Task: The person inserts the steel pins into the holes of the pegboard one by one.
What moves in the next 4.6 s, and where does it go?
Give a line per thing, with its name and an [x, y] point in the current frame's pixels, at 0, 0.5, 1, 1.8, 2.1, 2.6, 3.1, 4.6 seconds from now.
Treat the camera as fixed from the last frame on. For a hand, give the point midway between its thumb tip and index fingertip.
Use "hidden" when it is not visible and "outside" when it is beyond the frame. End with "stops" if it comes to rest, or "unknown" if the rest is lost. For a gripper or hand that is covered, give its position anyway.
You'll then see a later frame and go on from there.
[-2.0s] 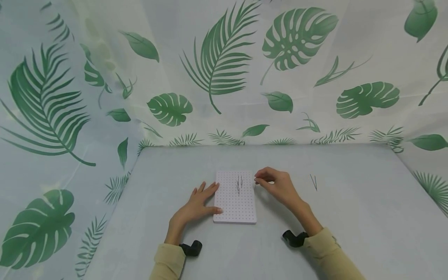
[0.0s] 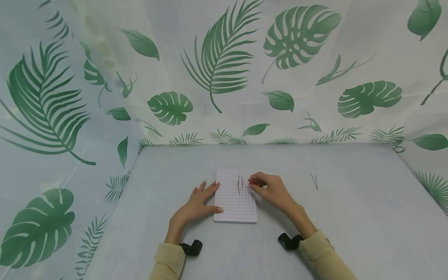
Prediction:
right hand: [257, 184] [274, 186] [293, 185] [318, 182] [322, 181] [322, 182] [326, 181] [314, 182]

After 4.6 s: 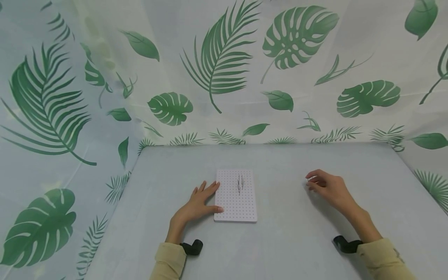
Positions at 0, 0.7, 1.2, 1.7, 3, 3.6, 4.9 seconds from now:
thin steel pin: [308, 181] [290, 181] [279, 181] [267, 181] [245, 184] [243, 184] hidden
right hand: [314, 181] [295, 182] [285, 181] [275, 180] [253, 185] [252, 186] [282, 189]

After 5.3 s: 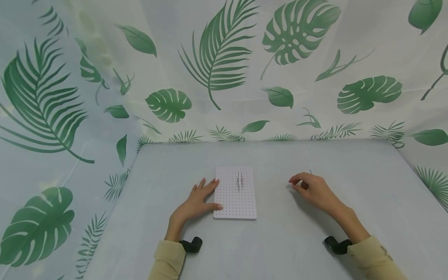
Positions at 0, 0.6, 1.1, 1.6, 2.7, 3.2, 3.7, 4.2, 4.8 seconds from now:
thin steel pin: [311, 173] [311, 173] [311, 173] [313, 177] [319, 179] [314, 178] [303, 178] [289, 178] [274, 180]
right hand: [299, 185] [321, 180] [323, 178] [319, 177] [326, 175] [322, 176] [310, 175] [295, 177] [281, 180]

